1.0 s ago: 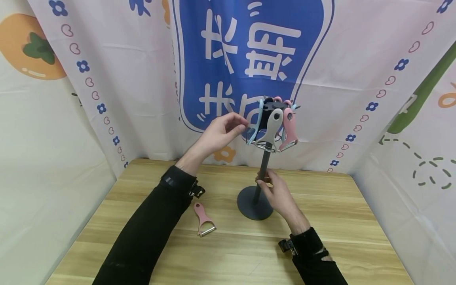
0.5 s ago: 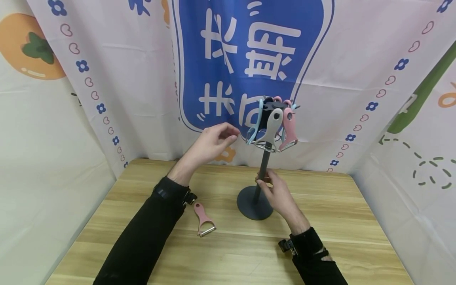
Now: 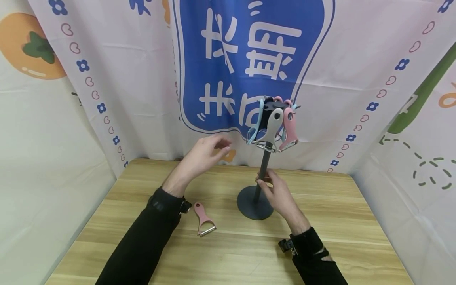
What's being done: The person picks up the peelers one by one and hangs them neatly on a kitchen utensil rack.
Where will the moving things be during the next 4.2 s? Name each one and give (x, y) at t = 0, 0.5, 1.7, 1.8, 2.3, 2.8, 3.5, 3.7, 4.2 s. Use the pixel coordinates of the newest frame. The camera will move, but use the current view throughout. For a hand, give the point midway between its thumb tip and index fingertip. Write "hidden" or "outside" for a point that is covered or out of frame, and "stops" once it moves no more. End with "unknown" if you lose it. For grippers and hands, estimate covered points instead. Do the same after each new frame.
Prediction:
left hand: (225, 147) (218, 158) (206, 186) (204, 189) (196, 203) (193, 212) stops

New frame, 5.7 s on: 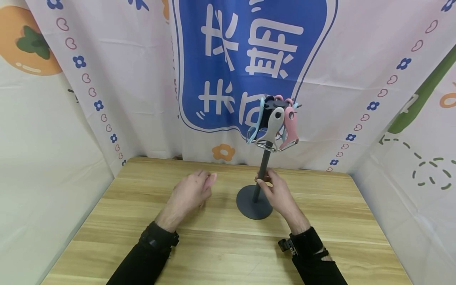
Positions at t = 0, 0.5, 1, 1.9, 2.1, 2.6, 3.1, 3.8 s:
pink peeler: (207, 188) (210, 176) (213, 167) (224, 155) (228, 153) (236, 142) (244, 132) (256, 121)
left hand: (203, 182) (209, 171) (210, 161) (220, 150) (224, 146) (231, 136) (238, 128) (250, 120)

